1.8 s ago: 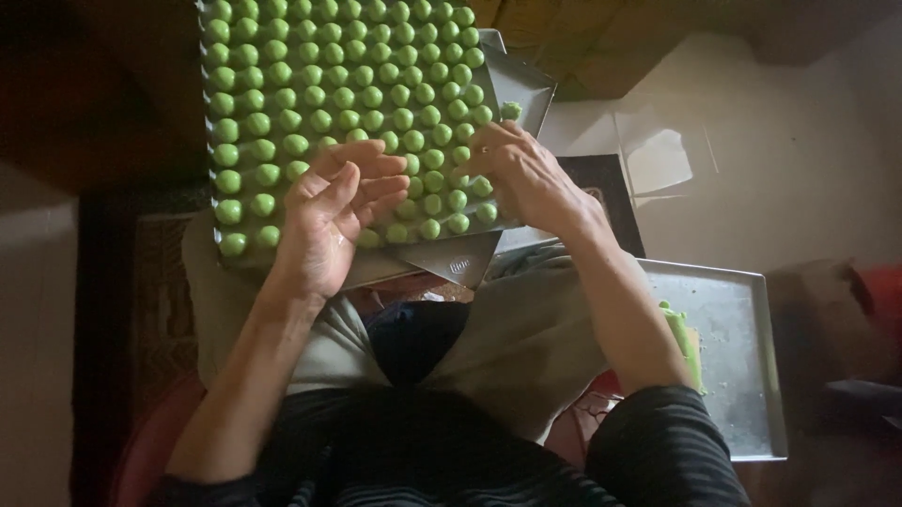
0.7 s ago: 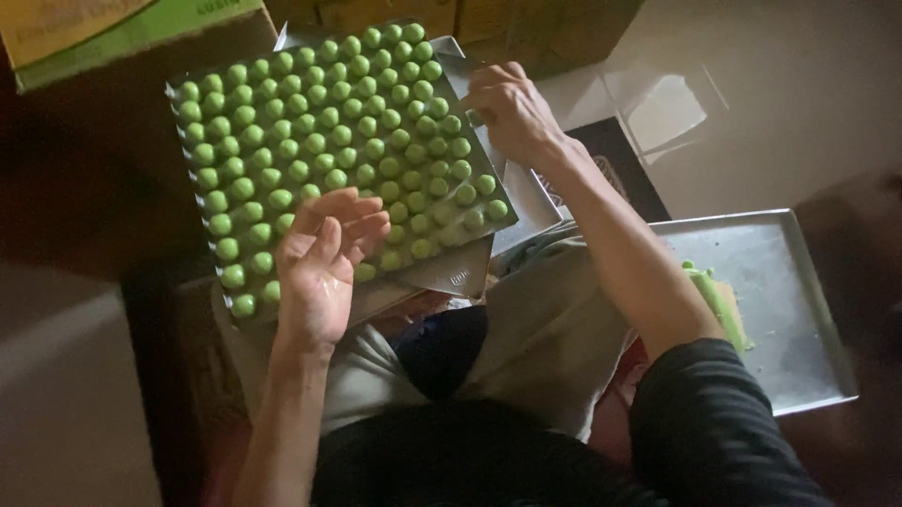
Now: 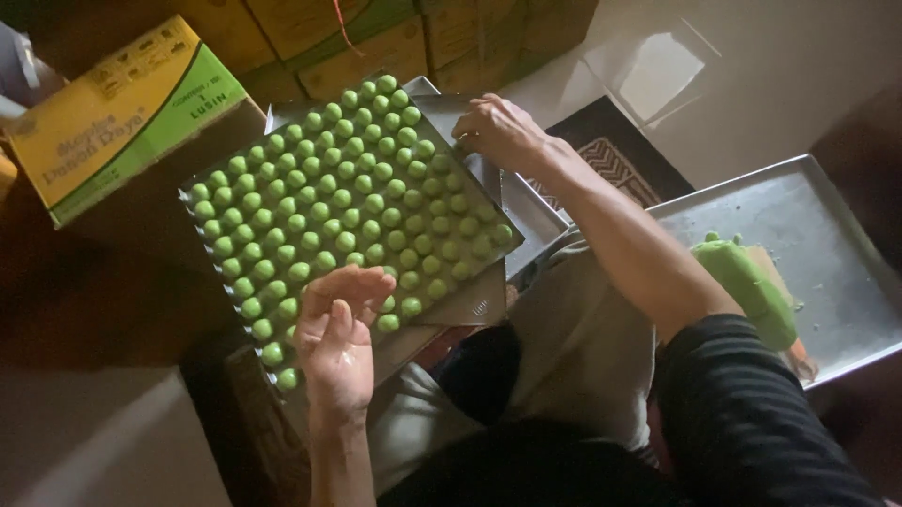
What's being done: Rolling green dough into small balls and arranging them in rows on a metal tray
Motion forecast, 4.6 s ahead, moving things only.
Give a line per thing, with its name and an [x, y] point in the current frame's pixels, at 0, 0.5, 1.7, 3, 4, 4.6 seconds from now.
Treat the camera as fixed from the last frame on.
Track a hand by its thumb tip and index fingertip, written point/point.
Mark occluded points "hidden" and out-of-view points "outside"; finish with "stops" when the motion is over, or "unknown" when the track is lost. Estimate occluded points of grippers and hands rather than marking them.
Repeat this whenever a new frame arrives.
small green dough ball: [462, 144] [464, 143] [510, 160] hidden [474, 158] hidden
left hand: [344, 304]/[355, 274] [347, 307]/[360, 279] [360, 313]/[373, 281] [266, 342]/[248, 313] [408, 248]/[401, 211] [386, 203]/[391, 183]
right hand: [457, 142]/[458, 137] [463, 143]/[461, 144] [519, 165]/[508, 157] [521, 168]/[505, 164] [474, 156]/[478, 150] [397, 214]/[382, 204]

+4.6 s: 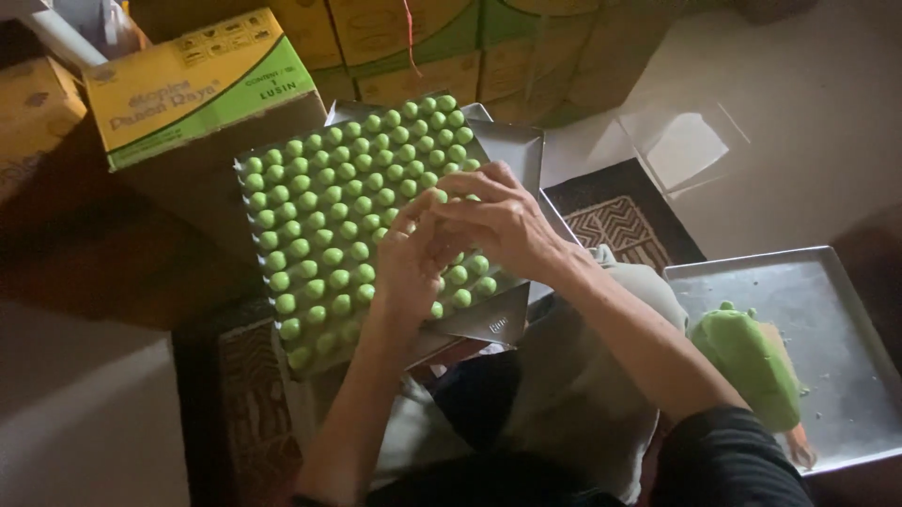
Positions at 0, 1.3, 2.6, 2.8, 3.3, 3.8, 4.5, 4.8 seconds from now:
left hand: [430, 211]/[436, 194] [419, 222]/[454, 226] [337, 218]/[403, 184] [303, 219]/[363, 169] [332, 225]/[399, 190] [332, 221]/[396, 195] [393, 242]/[437, 224] [410, 246]/[434, 247]
right hand: [445, 221]/[432, 208] [436, 231]/[425, 216] [410, 328]/[371, 264] [414, 337]/[374, 278] [404, 320]/[378, 280] [416, 330]/[388, 289] [412, 283]/[414, 237] [413, 294]/[404, 235]

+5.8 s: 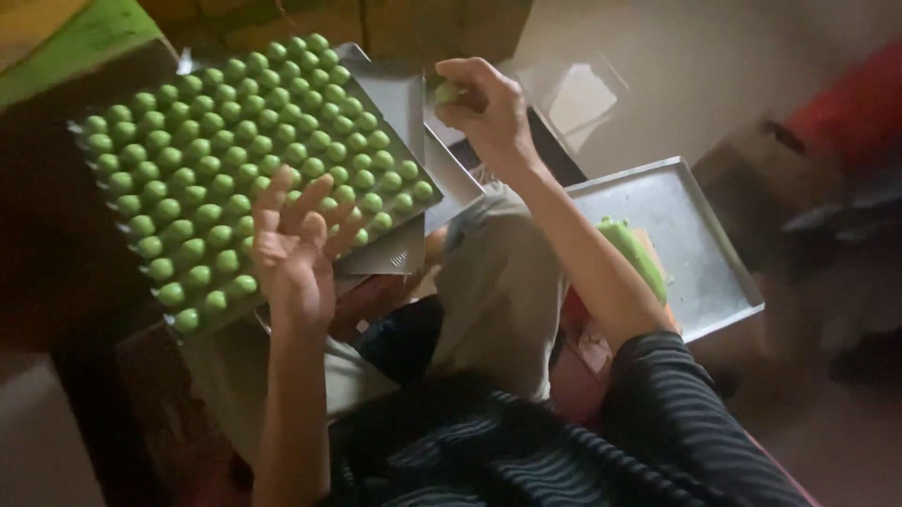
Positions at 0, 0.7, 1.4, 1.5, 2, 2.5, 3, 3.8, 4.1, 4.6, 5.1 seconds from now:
small green dough ball: [447, 93] [406, 108] [405, 145] stops
left hand: [311, 212]/[289, 174] [279, 215]/[293, 179] [278, 227]/[300, 199] [276, 228]/[298, 202] [276, 236]/[299, 209] [275, 240]/[297, 215] [266, 243]/[285, 221] [264, 239]/[288, 220] [265, 242]/[287, 222] stops
right hand: [440, 111]/[437, 77] [401, 104]/[393, 99] [411, 143]/[399, 144] [410, 135]/[398, 140] [401, 134]/[382, 149] [398, 109]/[382, 118] [359, 105]/[360, 102] [370, 123]/[361, 117] [378, 125]/[374, 113] [342, 126]/[353, 120] [352, 114]/[352, 114]

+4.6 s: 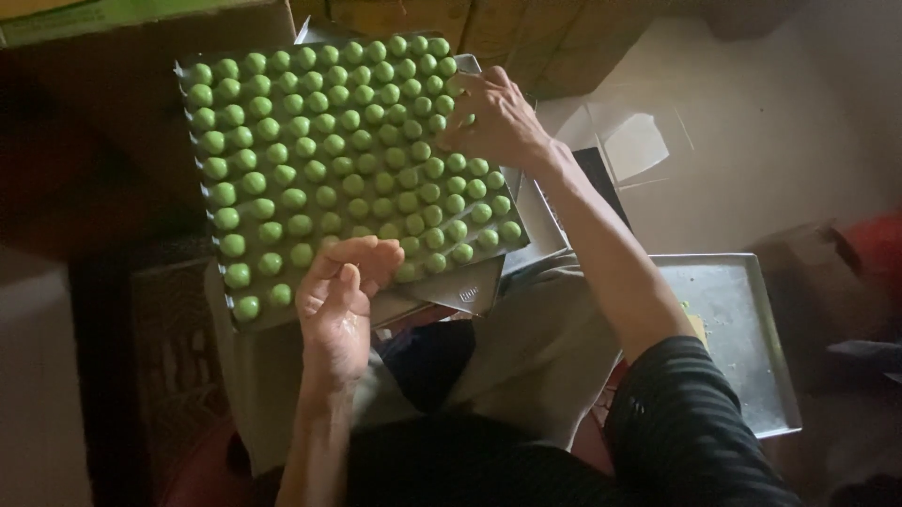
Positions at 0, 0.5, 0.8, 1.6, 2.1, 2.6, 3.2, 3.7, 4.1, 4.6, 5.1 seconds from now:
left hand: [352, 268]/[374, 246] [352, 270]/[373, 247] [349, 270]/[369, 247] [348, 270]/[369, 248] [348, 273]/[365, 249] [348, 272]/[367, 249] [345, 273]/[366, 251] [345, 273]/[364, 252] [349, 264]/[362, 240] [365, 240]/[349, 202] [368, 256]/[372, 235]
right hand: [440, 141]/[451, 137] [452, 131]/[452, 131] [430, 124]/[431, 115] [423, 145]/[434, 142] [401, 154]/[391, 152] [405, 152]/[394, 139] [376, 158]/[366, 153] [380, 156]/[385, 154] [400, 114]/[389, 128] [477, 112]/[472, 109] [488, 118]/[454, 107]

